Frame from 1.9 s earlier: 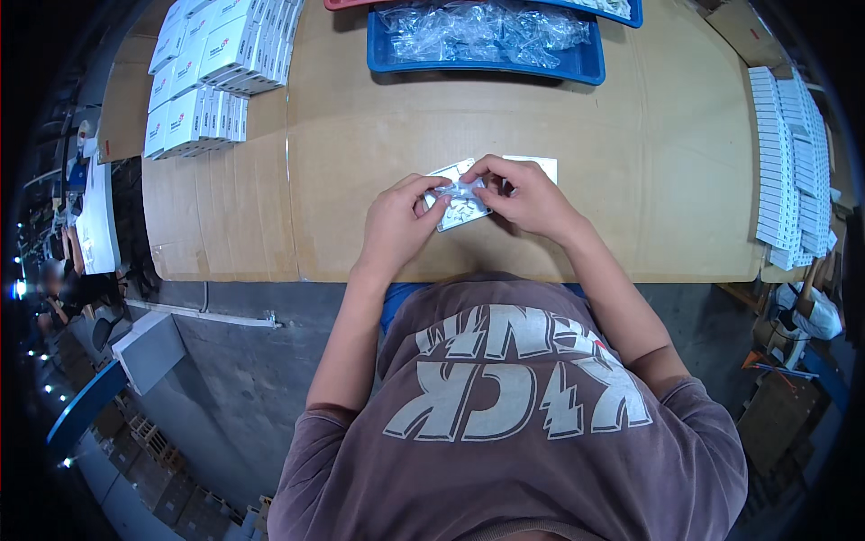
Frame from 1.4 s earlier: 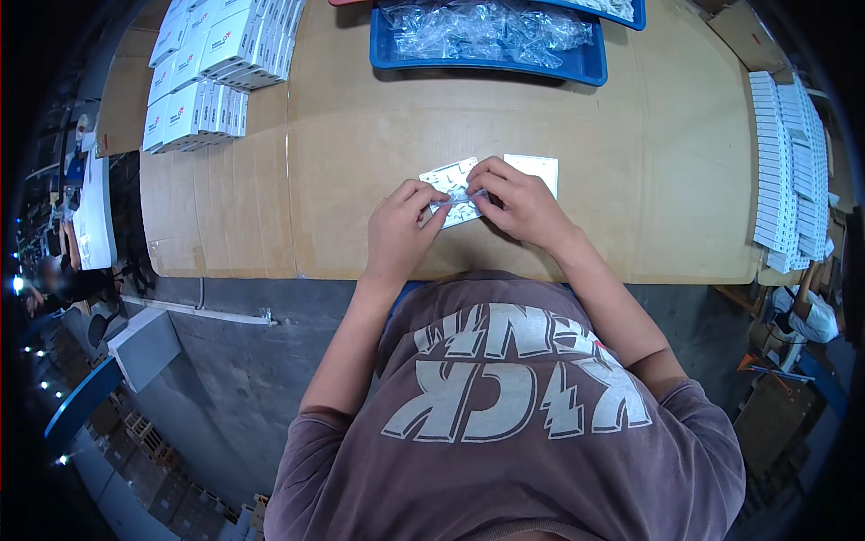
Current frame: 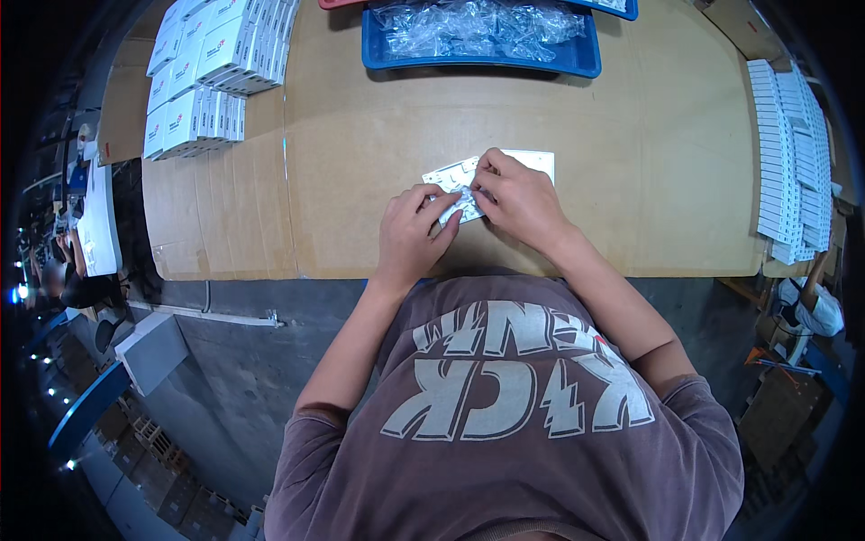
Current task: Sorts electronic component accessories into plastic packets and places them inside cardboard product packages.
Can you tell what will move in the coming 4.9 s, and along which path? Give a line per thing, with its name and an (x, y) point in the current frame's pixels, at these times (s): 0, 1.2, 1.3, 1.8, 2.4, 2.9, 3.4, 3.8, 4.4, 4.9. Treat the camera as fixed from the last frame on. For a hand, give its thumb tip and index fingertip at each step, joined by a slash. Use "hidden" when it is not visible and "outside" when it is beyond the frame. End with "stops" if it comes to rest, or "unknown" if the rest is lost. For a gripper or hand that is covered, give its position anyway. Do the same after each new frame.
small blue fiber adapter: hidden hidden hidden hidden outside hidden outside (472, 130) (435, 170) (433, 175)
left hand: (455, 216)/(458, 200) (462, 224)/(423, 168) (463, 219)/(423, 167) (467, 222)/(437, 171) (469, 225)/(441, 176) (466, 220)/(439, 175) (462, 222)/(432, 174) (462, 220)/(422, 165) (461, 217)/(419, 162) unknown
right hand: (484, 196)/(486, 194) (500, 77)/(493, 53) (489, 20)/outside outside outside unknown

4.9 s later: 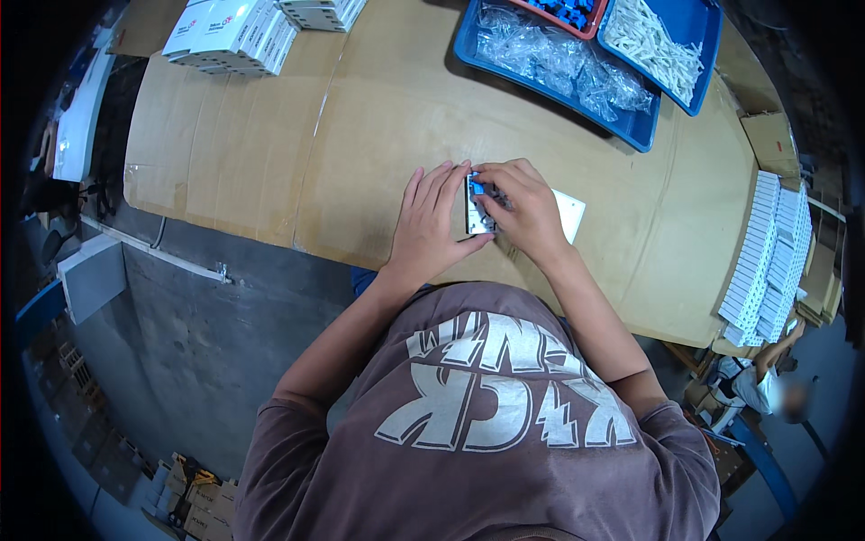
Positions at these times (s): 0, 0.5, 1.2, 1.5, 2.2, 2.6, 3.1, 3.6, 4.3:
white square plastic box base: (488, 206) (488, 206) (488, 206) (488, 206) (484, 187) (479, 181) (476, 170) (492, 172) (511, 212)
white square lid with logo: (566, 215) (566, 215) (566, 215) (566, 215) (557, 217) (572, 204) (577, 200) (610, 190) (585, 191)
small clear accessory packet: hidden hidden hidden hidden (489, 192) (482, 186) (483, 174) (507, 177) (519, 211)
small blue fiber adapter: (477, 187) (477, 184) (478, 182) (478, 182) (476, 162) (473, 153) (480, 144) (512, 161) (541, 241)
right hand: (485, 199)/(484, 181) (485, 202)/(484, 182) (490, 208)/(478, 184) (487, 213)/(477, 184) (557, 248)/(564, 211) (583, 224)/(582, 213) (579, 196)/(589, 167) (588, 209)/(603, 165) (608, 177)/(565, 143)

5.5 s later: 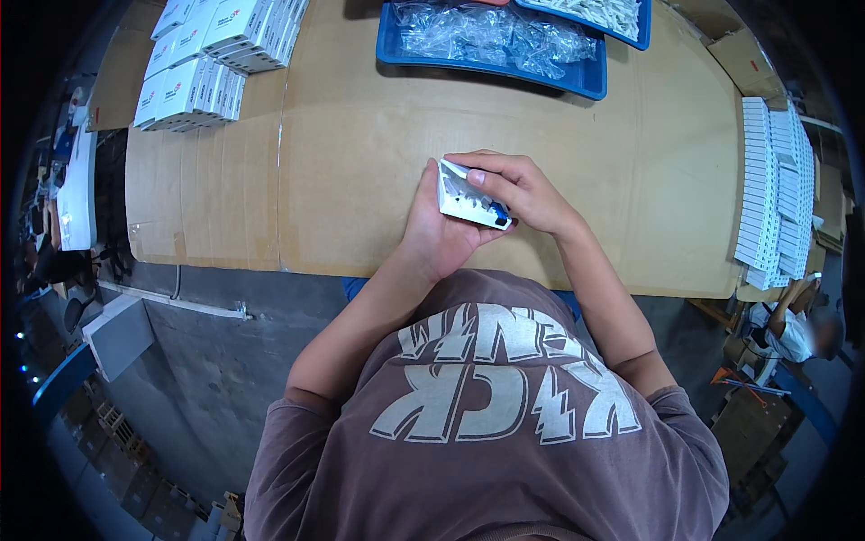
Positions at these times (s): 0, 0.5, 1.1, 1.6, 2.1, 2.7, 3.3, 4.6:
white square plastic box base: (473, 200) (474, 207) (470, 205) (493, 182) (503, 181) (500, 154) (521, 158) (515, 183)
white square lid with logo: (473, 180) (473, 190) (469, 194) (494, 182) (506, 189) (503, 164) (523, 170) (517, 194)
left hand: (432, 162)/(486, 162) (448, 169)/(489, 169) (429, 167)/(483, 162) (486, 165)/(496, 146) (498, 192)/(495, 157) (475, 167)/(470, 139) (498, 185)/(486, 138) (502, 206)/(499, 169)
right hand: (469, 177)/(450, 164) (465, 183)/(450, 181) (466, 195)/(445, 171) (513, 160)/(506, 127) (523, 179)/(513, 152) (517, 180)/(519, 145) (531, 184)/(535, 131) (520, 209)/(531, 171)

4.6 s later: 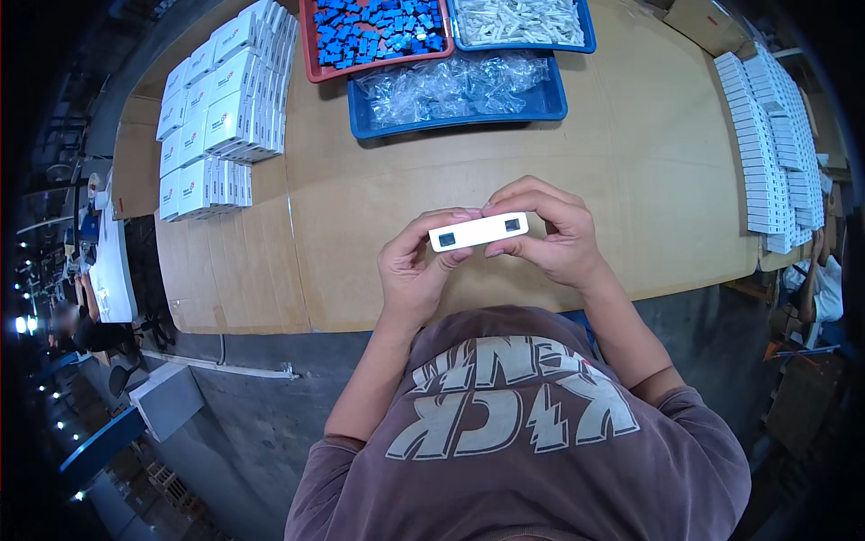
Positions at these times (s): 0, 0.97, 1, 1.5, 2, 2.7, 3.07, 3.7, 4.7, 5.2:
white square plastic box base: (478, 230) (473, 215) (472, 218) (478, 198) (571, 197) (732, 194) (777, 215) (794, 186) (786, 169) (795, 178)
white square lid with logo: (480, 239) (484, 220) (483, 223) (458, 181) (579, 206) (829, 291) hidden (827, 208) (829, 195) (842, 241)
left hand: (472, 252)/(463, 221) (440, 214)/(490, 214) (454, 222)/(507, 225) (483, 263)/(455, 217) unknown
right hand: (490, 251)/(489, 216) (501, 208)/(489, 175) (500, 208)/(487, 176) (449, 244)/(478, 146) (551, 198)/(562, 153) (733, 187)/(735, 178) (786, 207)/(786, 214) (795, 179)/(810, 193) (774, 160)/(785, 169) (778, 183)/(788, 189)

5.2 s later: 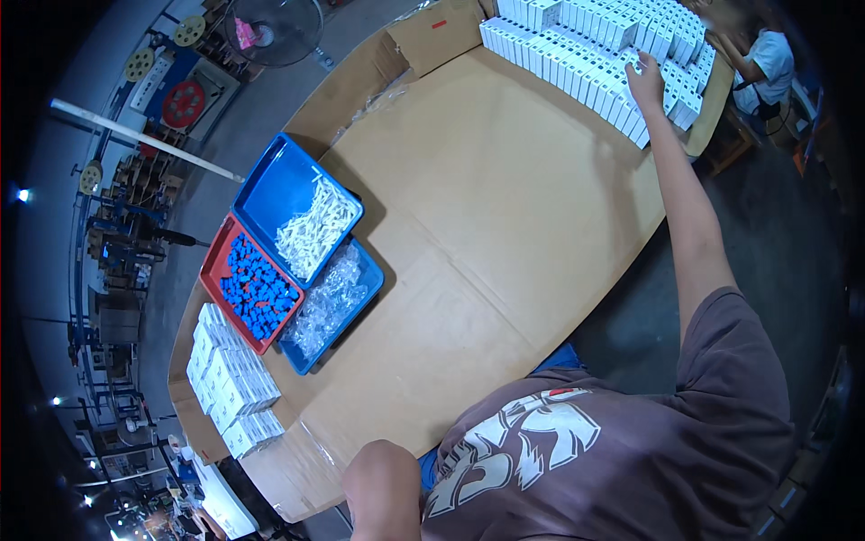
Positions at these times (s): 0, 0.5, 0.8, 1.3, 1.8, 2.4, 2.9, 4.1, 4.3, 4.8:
white lidded plastic box with logo: hidden hidden hidden hidden hidden (196, 305) (160, 362) (382, 431) (395, 420) (392, 418)
right hand: (623, 63)/(637, 52) (616, 202)/(618, 190) (618, 227)/(617, 215) (329, 286)/(324, 278) (190, 325)/(185, 315) (196, 328)/(195, 314) (166, 361)/(153, 353) (397, 449)/(365, 422) (405, 440)/(374, 411) (401, 441)/(374, 405)

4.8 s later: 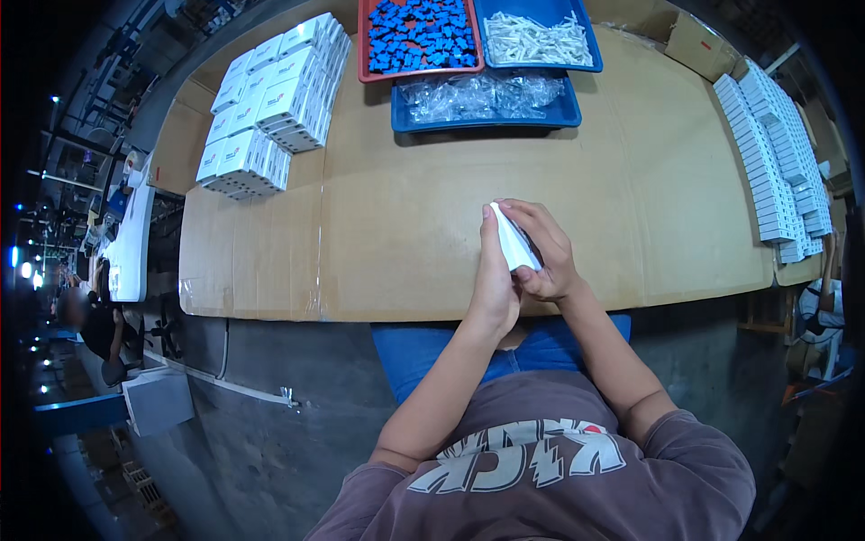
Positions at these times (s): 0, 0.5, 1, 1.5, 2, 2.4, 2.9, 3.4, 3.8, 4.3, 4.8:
white lidded plastic box with logo: (515, 239) (511, 248) (506, 247) (494, 249) (479, 243) (476, 240) (457, 243) (470, 256) (468, 264) (463, 286) (469, 313)
left hand: (482, 211)/(520, 210) (491, 224)/(520, 224) (489, 225)/(516, 221) (472, 230)/(501, 222) (469, 227)/(463, 195) (465, 240)/(452, 198) (454, 255)/(432, 200) (486, 286)/(449, 204) (484, 313)/(453, 219) (454, 316)/(448, 236) (452, 353)/(457, 254)
right hand: (512, 270)/(507, 209) (509, 287)/(510, 219) (519, 280)/(506, 222) (518, 281)/(494, 224) (493, 268)/(489, 222) (489, 270)/(487, 229) (481, 269)/(470, 231) (477, 273)/(476, 222) (468, 270)/(468, 228) (477, 289)/(463, 247) (487, 313)/(469, 267)

